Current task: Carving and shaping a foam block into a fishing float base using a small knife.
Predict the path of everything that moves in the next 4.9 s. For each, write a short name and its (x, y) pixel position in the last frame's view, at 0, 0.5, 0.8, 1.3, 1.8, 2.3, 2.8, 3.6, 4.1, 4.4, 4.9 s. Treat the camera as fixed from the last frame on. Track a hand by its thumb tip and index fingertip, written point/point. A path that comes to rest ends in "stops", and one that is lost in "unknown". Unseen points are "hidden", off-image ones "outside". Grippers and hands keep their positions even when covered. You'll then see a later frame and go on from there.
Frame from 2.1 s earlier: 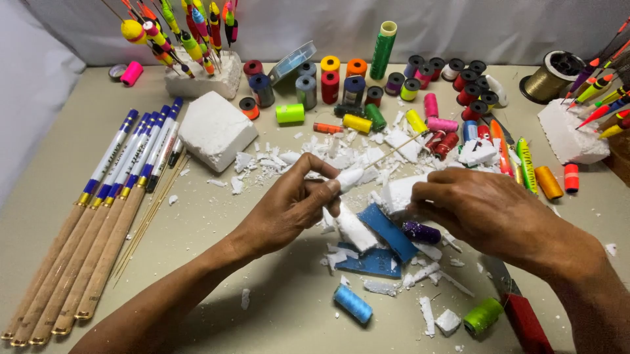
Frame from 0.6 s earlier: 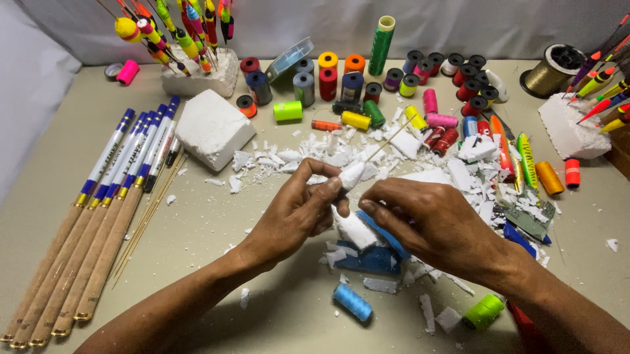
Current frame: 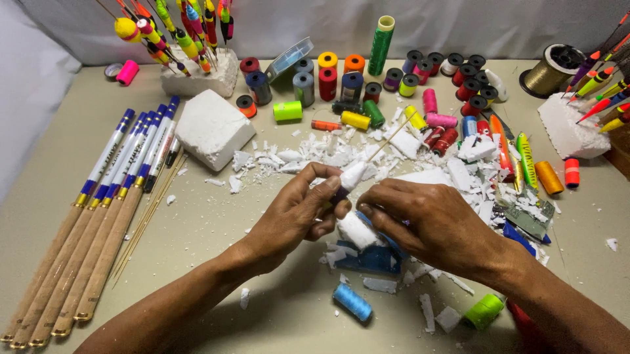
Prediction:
left hand: (336, 181)/(342, 185) (340, 185)/(351, 192) (340, 185)/(353, 193) (338, 184)/(345, 194) (339, 183)/(349, 194) (338, 182)/(350, 200) (340, 182)/(354, 188) (336, 178)/(344, 187) stops
right hand: (370, 216)/(367, 212) (367, 214)/(354, 202) (365, 213)/(357, 206) (365, 213)/(362, 206) (366, 214)/(362, 206) (368, 211)/(363, 204) (365, 211)/(362, 208) (373, 208)/(370, 202) (385, 193)/(381, 187) (384, 195)/(382, 193) (386, 197)/(380, 186)

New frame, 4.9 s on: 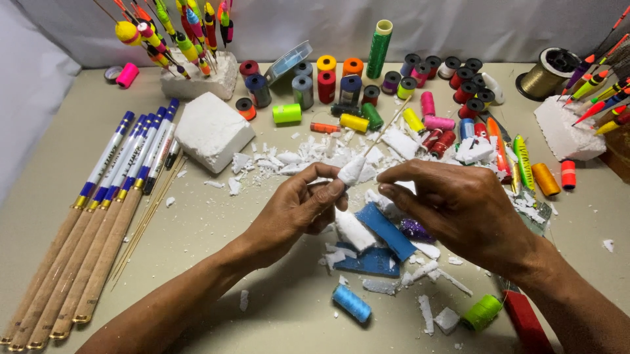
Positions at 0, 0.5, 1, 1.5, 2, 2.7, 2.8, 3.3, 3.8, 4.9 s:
white foam float on a wooden skewer: (349, 172) (343, 167) (351, 174) (364, 191) (369, 198) (368, 192) (365, 189) (357, 184) (355, 184) (369, 237)
left hand: (338, 186)/(343, 184) (330, 175)/(353, 171) (338, 182)/(360, 180) (351, 198)/(368, 205) (363, 217)/(377, 207) (352, 210)/(375, 189) (349, 208)/(370, 183) (342, 194)/(343, 203) (341, 192)/(337, 201) (356, 246)/(348, 234)
right hand: (385, 198)/(380, 187) (406, 199)/(397, 184) (389, 256)/(372, 238) (382, 196)/(379, 188) (388, 190)/(385, 185) (392, 186)/(387, 179) (390, 189)/(385, 180) (383, 231)/(378, 222) (373, 237)/(368, 233) (397, 205)/(380, 190)

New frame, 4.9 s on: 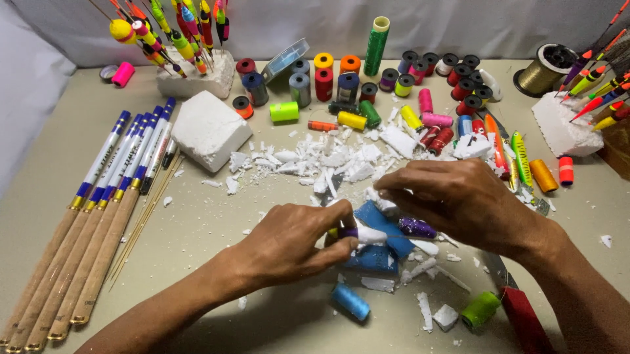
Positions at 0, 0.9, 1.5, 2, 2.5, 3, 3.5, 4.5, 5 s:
white foam float on a wooden skewer: (366, 235) (348, 175) (350, 173) (349, 172) (348, 173) (347, 173) (344, 175) (348, 173) (349, 173)
left hand: (353, 245)/(345, 233) (338, 192)/(333, 190) (331, 180)/(335, 198) (330, 182)/(351, 198) (329, 179)/(356, 201) (333, 184)/(332, 200) (331, 182)/(325, 200) (338, 186)/(337, 197) (336, 187)/(340, 201)
right hand: (394, 203)/(377, 189) (375, 227)/(366, 220) (375, 210)/(368, 198) (378, 205)/(368, 194) (377, 207)/(368, 193) (377, 207)/(368, 194) (373, 208)/(366, 196) stops

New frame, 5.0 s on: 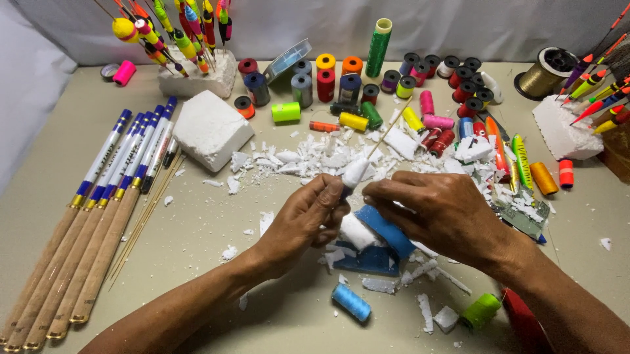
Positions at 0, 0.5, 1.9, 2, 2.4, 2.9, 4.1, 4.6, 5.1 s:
white foam float on a wooden skewer: (352, 174) (355, 176) (350, 138) (351, 137) (351, 139) stops
left hand: (340, 188)/(343, 201) (339, 186)/(349, 206) (338, 158)/(343, 154) (339, 157)/(343, 156) (343, 161)/(344, 157) (344, 166)/(344, 158) (346, 163)/(346, 161) (341, 159)/(351, 171) (343, 160)/(348, 167)
right hand: (374, 207)/(367, 195) (375, 204)/(368, 193) (376, 178)/(367, 164) (378, 177)/(368, 161) (368, 176)/(361, 164) stops

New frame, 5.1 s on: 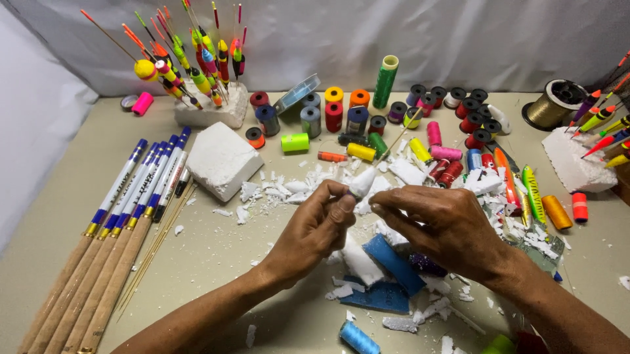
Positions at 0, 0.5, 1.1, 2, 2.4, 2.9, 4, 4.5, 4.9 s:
left hand: (351, 202)/(356, 207) (346, 199)/(357, 216) (348, 200)/(353, 215) (346, 198)/(355, 218) (347, 198)/(356, 214) (347, 200)/(354, 218) (347, 200)/(352, 207) (348, 201)/(354, 219) (348, 200)/(354, 221)

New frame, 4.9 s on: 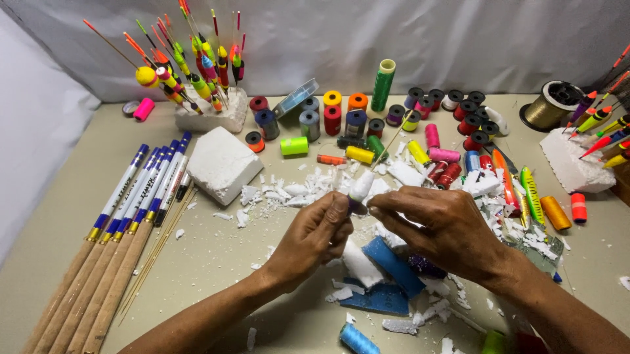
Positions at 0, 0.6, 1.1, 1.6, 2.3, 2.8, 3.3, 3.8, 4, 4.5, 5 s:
lime green thread spool: (493, 344) (488, 338) (498, 338) (492, 338) (491, 337) (492, 335) (490, 332) (499, 327) (499, 325) (498, 324) (491, 313)
left hand: (346, 202)/(352, 223) (345, 203)/(352, 221) (348, 207)/(353, 216) (341, 200)/(363, 219) (346, 205)/(355, 217) (345, 202)/(350, 222) (351, 209)/(353, 211) (345, 206)/(360, 221) (349, 205)/(354, 219) (347, 203)/(351, 208) (347, 204)/(357, 218)

